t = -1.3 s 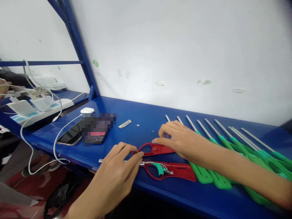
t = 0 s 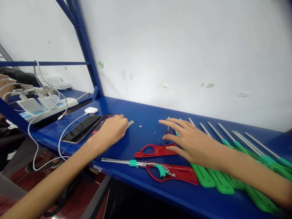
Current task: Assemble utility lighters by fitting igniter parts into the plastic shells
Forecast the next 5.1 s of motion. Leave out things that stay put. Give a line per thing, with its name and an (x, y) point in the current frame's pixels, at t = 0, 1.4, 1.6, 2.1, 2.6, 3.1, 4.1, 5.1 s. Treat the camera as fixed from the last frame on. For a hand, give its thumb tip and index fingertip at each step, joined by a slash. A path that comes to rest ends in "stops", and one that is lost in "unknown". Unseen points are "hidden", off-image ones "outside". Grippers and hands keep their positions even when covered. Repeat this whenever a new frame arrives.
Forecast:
red lighter body with metal tube: (166, 172) (166, 172) (166, 172) (166, 172) (173, 172) (171, 169) (172, 168) (164, 173)
clear lighter fuel tank: (129, 124) (213, 170) (205, 167) (200, 168) (193, 179) (190, 180) (193, 180) (177, 179)
small white plastic piece: (141, 126) hidden hidden hidden (174, 173) (174, 174) (177, 173) (169, 183)
right hand: (170, 147)/(164, 141) (202, 171)/(194, 157) (196, 168)/(189, 156) (193, 168)/(186, 158) (186, 181)/(180, 169) (185, 183)/(179, 169) (189, 183)/(182, 169) (178, 166)/(175, 178)

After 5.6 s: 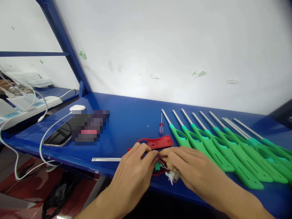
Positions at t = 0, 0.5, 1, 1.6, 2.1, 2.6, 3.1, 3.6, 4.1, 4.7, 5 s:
clear lighter fuel tank: (175, 174) (174, 158) (173, 160) (174, 160) (171, 160) (172, 161) (173, 160) (172, 163) (171, 164) (174, 162) (174, 162)
small white plastic piece: (170, 176) (168, 156) (167, 158) (166, 158) (165, 159) (165, 158) (166, 158) (165, 162) (164, 161) hidden hidden
left hand: (154, 157)/(158, 157) (153, 158)/(163, 156) (157, 158)/(164, 159) (154, 160)/(162, 160) (154, 160)/(162, 159) (155, 160)/(162, 161) (157, 161)/(161, 157) (158, 173)/(162, 165) (156, 171)/(163, 166) (158, 172)/(163, 165) (139, 154)/(149, 145)
right hand: (173, 158)/(171, 170) (176, 165)/(169, 156) (176, 164)/(168, 156) (176, 164)/(169, 155) (178, 162)/(169, 156) (178, 162)/(170, 157) (176, 161)/(171, 158) (175, 164)/(169, 158) (175, 164)/(165, 159) (182, 150)/(165, 138) (172, 146)/(154, 141)

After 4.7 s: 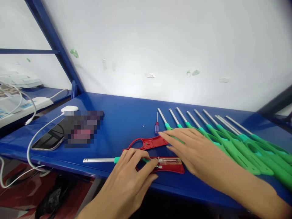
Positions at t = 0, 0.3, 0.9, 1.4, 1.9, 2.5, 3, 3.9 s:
red lighter shell cover: (148, 144) (146, 142) (159, 162) (156, 163) (156, 164) (156, 165) (166, 169) (152, 151)
red lighter body with metal tube: (156, 164) (153, 165) (156, 166) (154, 166) (153, 167) (153, 167) (163, 171) (150, 153)
left hand: (153, 172)/(159, 164) (134, 154)/(144, 145) (126, 162)/(141, 153) (123, 162)/(140, 156) (122, 160)/(141, 157) (121, 158)/(127, 156) (127, 163)/(137, 156) (118, 153)/(134, 139)
right hand: (177, 148)/(160, 137) (167, 145)/(150, 140) (176, 171)/(166, 153) (168, 170)/(159, 156) (169, 170)/(159, 154) (170, 172)/(162, 155) (186, 180)/(169, 159) (177, 152)/(168, 142)

